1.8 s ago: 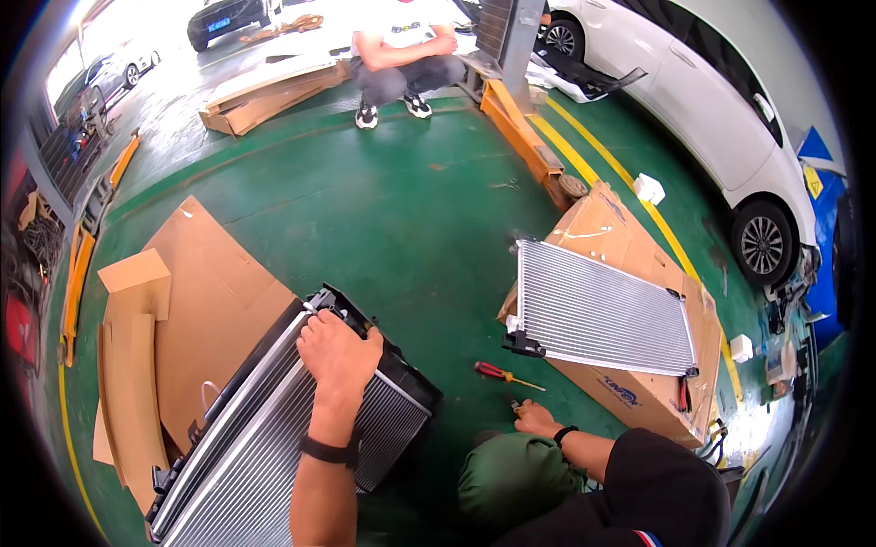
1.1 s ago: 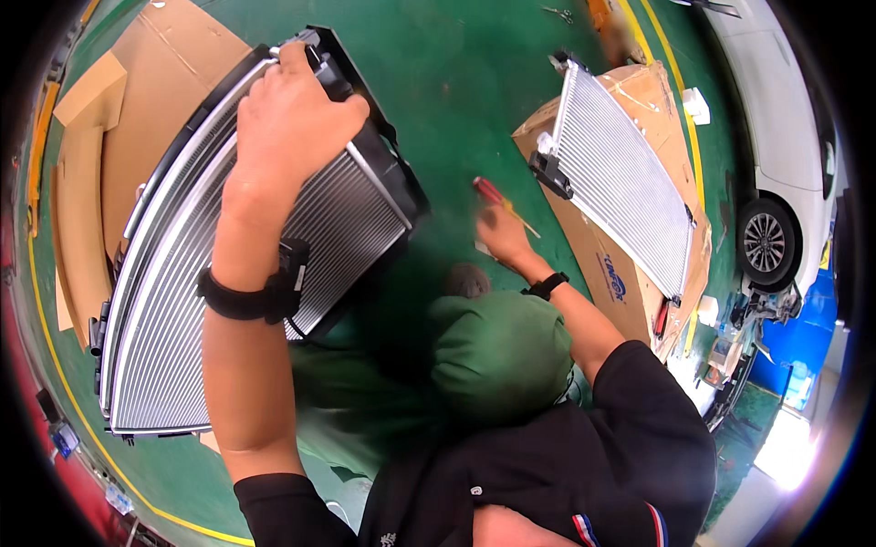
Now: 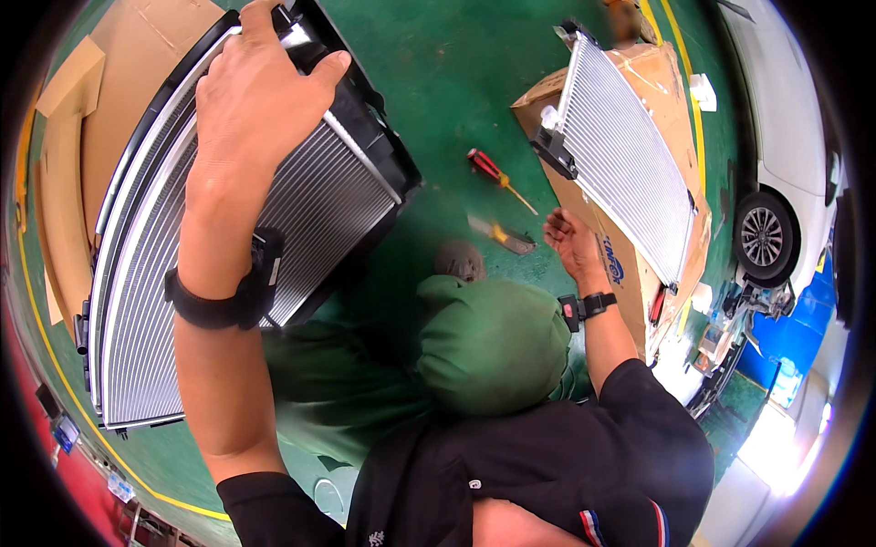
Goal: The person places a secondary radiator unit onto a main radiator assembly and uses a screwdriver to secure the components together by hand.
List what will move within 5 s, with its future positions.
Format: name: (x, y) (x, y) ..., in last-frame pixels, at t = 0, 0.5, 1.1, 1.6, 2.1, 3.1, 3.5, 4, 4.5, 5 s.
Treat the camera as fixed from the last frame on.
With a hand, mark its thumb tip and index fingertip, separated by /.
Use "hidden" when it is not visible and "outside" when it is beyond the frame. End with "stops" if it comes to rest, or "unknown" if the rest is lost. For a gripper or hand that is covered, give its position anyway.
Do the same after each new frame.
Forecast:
large radiator assembly with black plastic frame: (239, 219) (239, 219) (239, 219) (223, 270) (208, 284) (210, 230) (204, 225) (162, 289) stops
thin silver secondary radiator (condenser): (626, 161) (626, 161) (626, 161) (626, 161) (626, 161) (626, 161) (626, 161) (626, 161) (631, 164) (658, 153)
left hand: (337, 51)/(269, 8) (195, 24)/(178, 36) (131, 455)/(132, 431) (186, 427)/(189, 417) (154, 415)/(157, 395) (164, 414)/(165, 395) (168, 421)/(170, 402) (98, 393)/(87, 361) (460, 176)/(437, 93) (590, 122)/(552, 87)
right hand: (565, 211)/(554, 212) (460, 191)/(463, 175) (392, 141)/(401, 114) (420, 125)/(420, 116) (430, 120)/(432, 114) (388, 99)/(392, 104) (381, 102)/(384, 92) (538, 168)/(522, 171) (631, 230)/(609, 223) (642, 214)/(635, 206)

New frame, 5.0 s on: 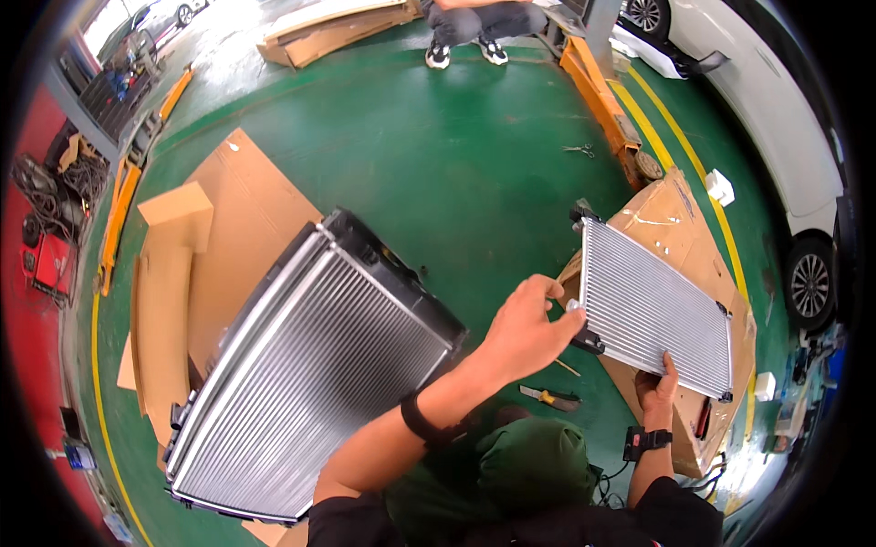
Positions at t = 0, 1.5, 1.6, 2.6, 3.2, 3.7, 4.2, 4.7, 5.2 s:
thin silver secondary radiator (condenser): (650, 304) (596, 210) (596, 212) (517, 259) (532, 134) (649, 49) (391, 87) (497, 254) (567, 299)
left hand: (574, 312)/(551, 290) (429, 317)/(438, 263) (429, 324)/(438, 270) (361, 387)/(360, 349) (334, 353)/(332, 291) (265, 343)/(250, 243) (138, 388)/(151, 316) (340, 371)/(299, 265) (442, 329)/(433, 287)
right hand: (667, 348)/(662, 343) (706, 272)/(674, 255) (703, 273)/(670, 255) (655, 231)/(614, 215) (758, 159)/(729, 129) unknown

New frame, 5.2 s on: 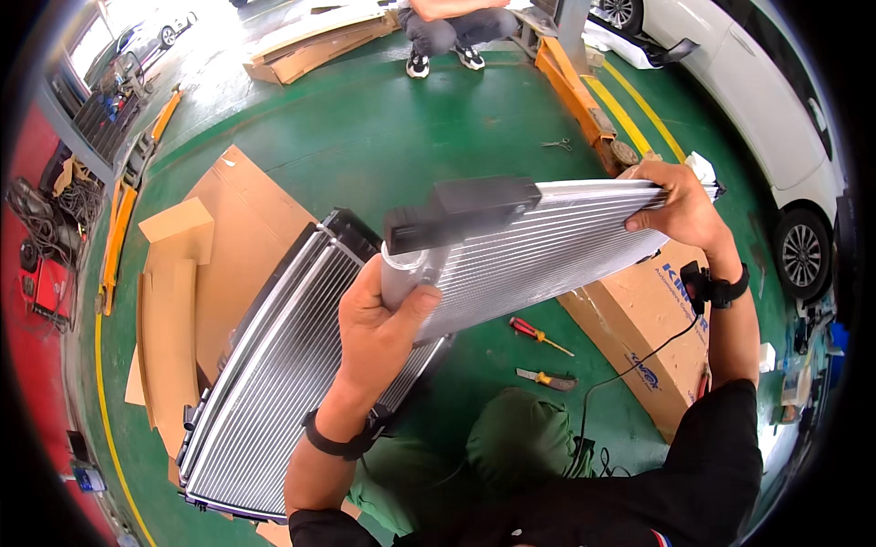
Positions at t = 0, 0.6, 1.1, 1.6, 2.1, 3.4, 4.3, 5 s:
thin silver secondary radiator (condenser): (534, 253) (549, 264) (553, 272) (454, 271) (333, 340) (333, 379) (351, 346) (376, 251)
left hand: (435, 293)/(423, 259) (437, 328)/(426, 287) (435, 358)/(426, 334) (185, 423)/(186, 392) (131, 524)/(133, 498) (179, 537)/(178, 521) (178, 507)/(135, 508) unknown
right hand: (631, 227)/(632, 193) (717, 189)/(709, 196) (698, 189)/(684, 191) (661, 141)/(642, 136) (495, 144)/(476, 147) (392, 264)/(385, 266) (454, 215)/(440, 213) (633, 185)/(599, 139)

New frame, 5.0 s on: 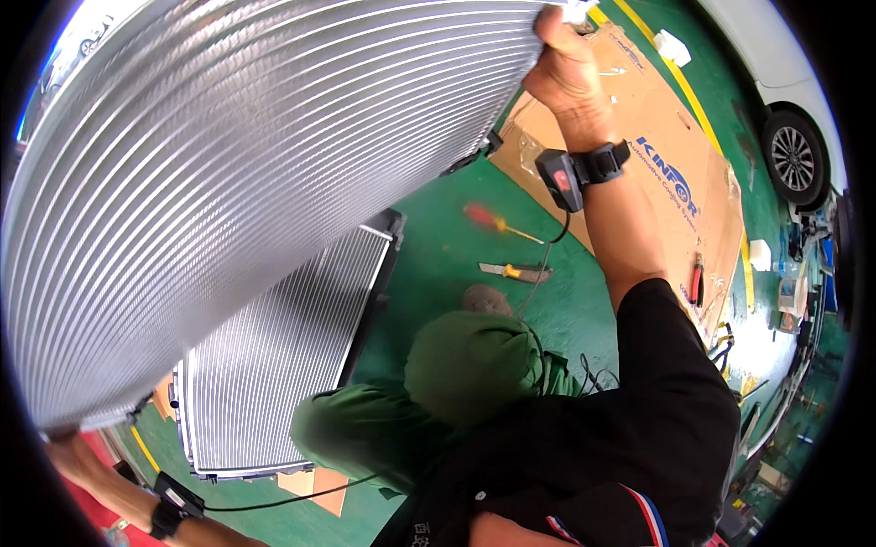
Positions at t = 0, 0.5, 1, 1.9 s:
thin silver secondary radiator (condenser): (239, 171) (520, 7) (600, 25) outside
right hand: (552, 17)/outside (789, 124)/(778, 81) (822, 293)/(827, 246) (663, 183)/(660, 164)

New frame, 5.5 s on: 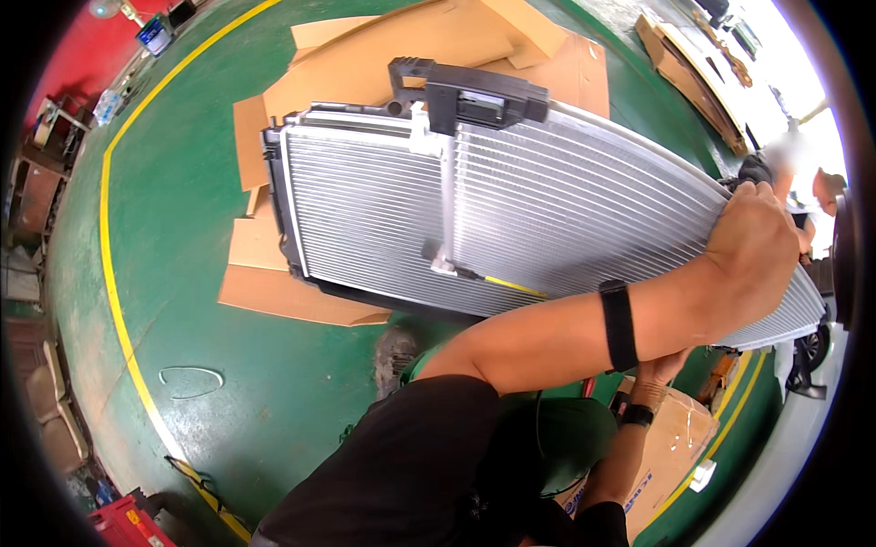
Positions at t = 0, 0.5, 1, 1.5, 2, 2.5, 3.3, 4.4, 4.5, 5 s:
thin silver secondary radiator (condenser): (616, 226) (575, 242) (568, 232) (557, 234) (552, 236) (549, 223) (544, 220) (565, 259) (545, 243) (431, 229)
left hand: (769, 259)/(773, 234) (621, 180)/(598, 170) (464, 121)/(432, 122) (485, 121)/(444, 128) (494, 128)/(454, 142) (477, 122)/(447, 107) (468, 100)/(447, 96) (473, 181)/(463, 176) (488, 185)/(479, 178) (508, 207)/(494, 193)

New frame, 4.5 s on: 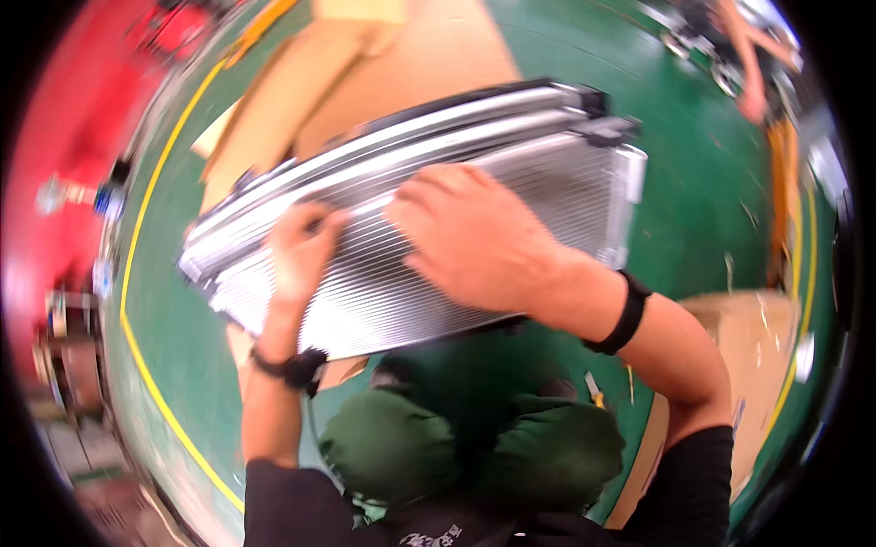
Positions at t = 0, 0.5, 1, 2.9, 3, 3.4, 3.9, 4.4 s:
thin silver secondary radiator (condenser): (418, 246) (319, 289) (353, 269) (332, 261) (332, 260) (324, 259) (326, 264) (338, 287)
left hand: (337, 218)/(328, 217) (333, 242)/(315, 236) (334, 339)/(377, 344) (327, 337)/(362, 347) (326, 336)/(362, 346) (323, 336)/(355, 347) (329, 342)/(361, 349) (323, 354)/(354, 365)
right hand: (423, 245)/(413, 214) (406, 228)/(409, 201) (459, 201)/(459, 173) (391, 194)/(413, 161) (392, 192)/(414, 158) (384, 198)/(406, 160) (389, 207)/(404, 177) (381, 246)/(378, 214)

